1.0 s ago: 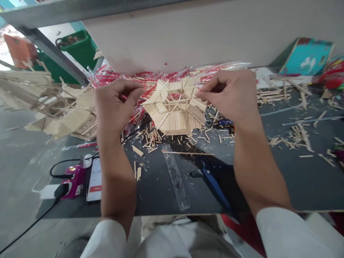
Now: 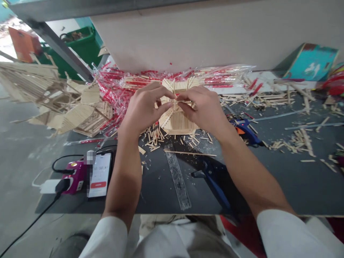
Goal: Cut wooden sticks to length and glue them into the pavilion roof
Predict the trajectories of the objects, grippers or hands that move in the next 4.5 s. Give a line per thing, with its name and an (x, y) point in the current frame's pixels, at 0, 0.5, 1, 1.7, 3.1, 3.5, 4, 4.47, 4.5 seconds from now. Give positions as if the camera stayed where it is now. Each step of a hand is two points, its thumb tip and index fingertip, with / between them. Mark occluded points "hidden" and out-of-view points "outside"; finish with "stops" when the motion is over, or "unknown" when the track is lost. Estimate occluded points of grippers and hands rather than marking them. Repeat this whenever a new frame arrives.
left hand: (172, 104)/(175, 100) (174, 102)/(174, 102) (175, 103)/(173, 102) (175, 104)/(175, 102) (172, 104)/(172, 104) (172, 104)/(173, 104) (156, 98)/(156, 97) (145, 97)/(141, 108) (144, 98)/(141, 110)
right hand: (181, 104)/(175, 104) (181, 103)/(176, 103) (178, 104)/(176, 102) (178, 104)/(176, 102) (193, 102)/(193, 101) (194, 102)/(193, 102) (211, 83)/(216, 97) (220, 89)/(227, 91) (223, 87)/(230, 92)

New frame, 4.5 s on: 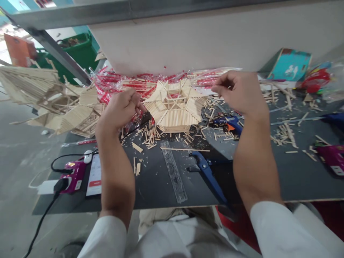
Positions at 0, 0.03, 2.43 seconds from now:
left hand: (141, 97)/(138, 107) (140, 98)/(138, 109) (166, 85)/(166, 83)
right hand: (208, 88)/(214, 91) (210, 86)/(217, 91) (219, 86)/(216, 85)

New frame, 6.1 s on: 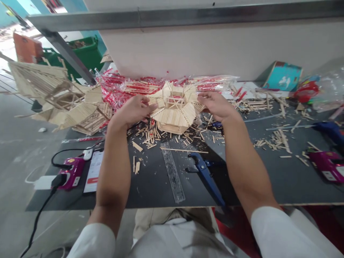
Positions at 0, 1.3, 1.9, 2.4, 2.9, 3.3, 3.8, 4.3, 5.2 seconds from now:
clear plastic ruler: (173, 172) (173, 172) (173, 172) (173, 172) (173, 172) (173, 172) (173, 172) (173, 172) (183, 177)
left hand: (157, 107)/(152, 106) (155, 104)/(151, 96) (155, 111)/(156, 108) (170, 150)/(172, 149) (180, 126)/(180, 130) (170, 140)/(169, 137) (157, 144)/(162, 141) (167, 155)/(169, 141) (166, 158)/(165, 158)
right hand: (194, 99)/(197, 97) (204, 103)/(210, 108) (211, 100)/(218, 102) (196, 142)/(197, 144) (207, 90)/(206, 94) (206, 106)/(210, 104) (193, 141)/(200, 145) (183, 154)/(183, 153) (186, 152)/(185, 153)

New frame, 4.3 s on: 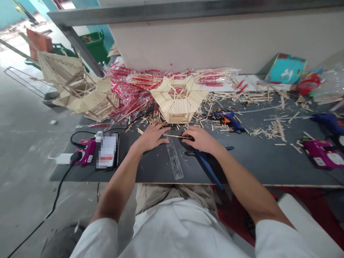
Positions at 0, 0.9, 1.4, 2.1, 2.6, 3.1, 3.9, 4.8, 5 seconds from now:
clear plastic ruler: (175, 157) (182, 157) (185, 121) (201, 90) (183, 85) (149, 15) (199, 96) (195, 96) (196, 95)
left hand: (169, 140)/(171, 128) (168, 140)/(167, 140) (166, 119)/(163, 119) (166, 85)/(160, 82) (150, 82)/(145, 79) (112, 57)/(109, 63) (177, 98)/(175, 97) (176, 95)/(175, 96) (176, 95)/(175, 96)
right hand: (184, 139)/(184, 138) (186, 137)/(186, 138) (212, 124)/(209, 119) (222, 116)/(216, 108) (205, 119)/(206, 122) (202, 120)/(204, 121) (215, 97)/(217, 99) (211, 97)/(214, 99) (211, 96)/(215, 98)

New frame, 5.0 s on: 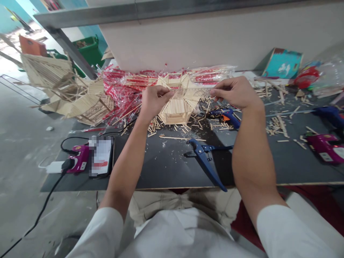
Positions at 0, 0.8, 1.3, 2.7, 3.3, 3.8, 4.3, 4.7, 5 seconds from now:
clear plastic ruler: (192, 94) (192, 94) (192, 93) (192, 93) (192, 94) (200, 89) (166, 137) (164, 160) (158, 157)
long thin wooden stick: (183, 139) (183, 139) (183, 139) (183, 139) (183, 139) (183, 139) (183, 139) (186, 139) (188, 133)
left hand: (172, 95)/(170, 96) (172, 95)/(170, 95) (172, 95)/(170, 95) (172, 95)/(169, 95) (172, 95)/(169, 95) (173, 103)/(169, 99) (141, 104)/(141, 114) (170, 126)/(167, 130) (172, 128)/(168, 133)
right hand: (208, 94)/(212, 96) (207, 94)/(211, 96) (207, 94)/(212, 95) (208, 94)/(211, 95) (208, 95)/(210, 96) (217, 90)/(224, 91) (209, 144)/(204, 136) (206, 143)/(205, 142) (204, 132)/(206, 131)

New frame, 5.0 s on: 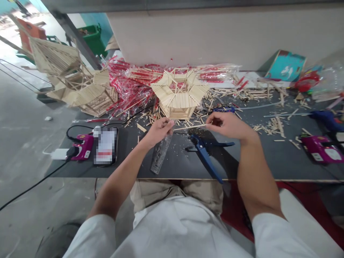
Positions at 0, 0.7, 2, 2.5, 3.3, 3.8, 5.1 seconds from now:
clear plastic ruler: (162, 149) (178, 151) (180, 147) (179, 151) (175, 144) (174, 143) (171, 138)
long thin wooden stick: (191, 128) (185, 150) (188, 147) (183, 147) (180, 139) (179, 140) (176, 137)
left hand: (176, 121)/(172, 127) (185, 129)/(182, 134) (180, 123)/(179, 129) (185, 128)/(181, 133) (178, 120)/(178, 124) (179, 121)/(178, 125) (172, 115)/(171, 119)
right hand: (206, 127)/(209, 126) (179, 124)/(182, 126) (185, 119)/(186, 125) (181, 124)/(182, 130) (174, 132)/(180, 138) (175, 133)/(180, 139) (171, 125)/(174, 129)

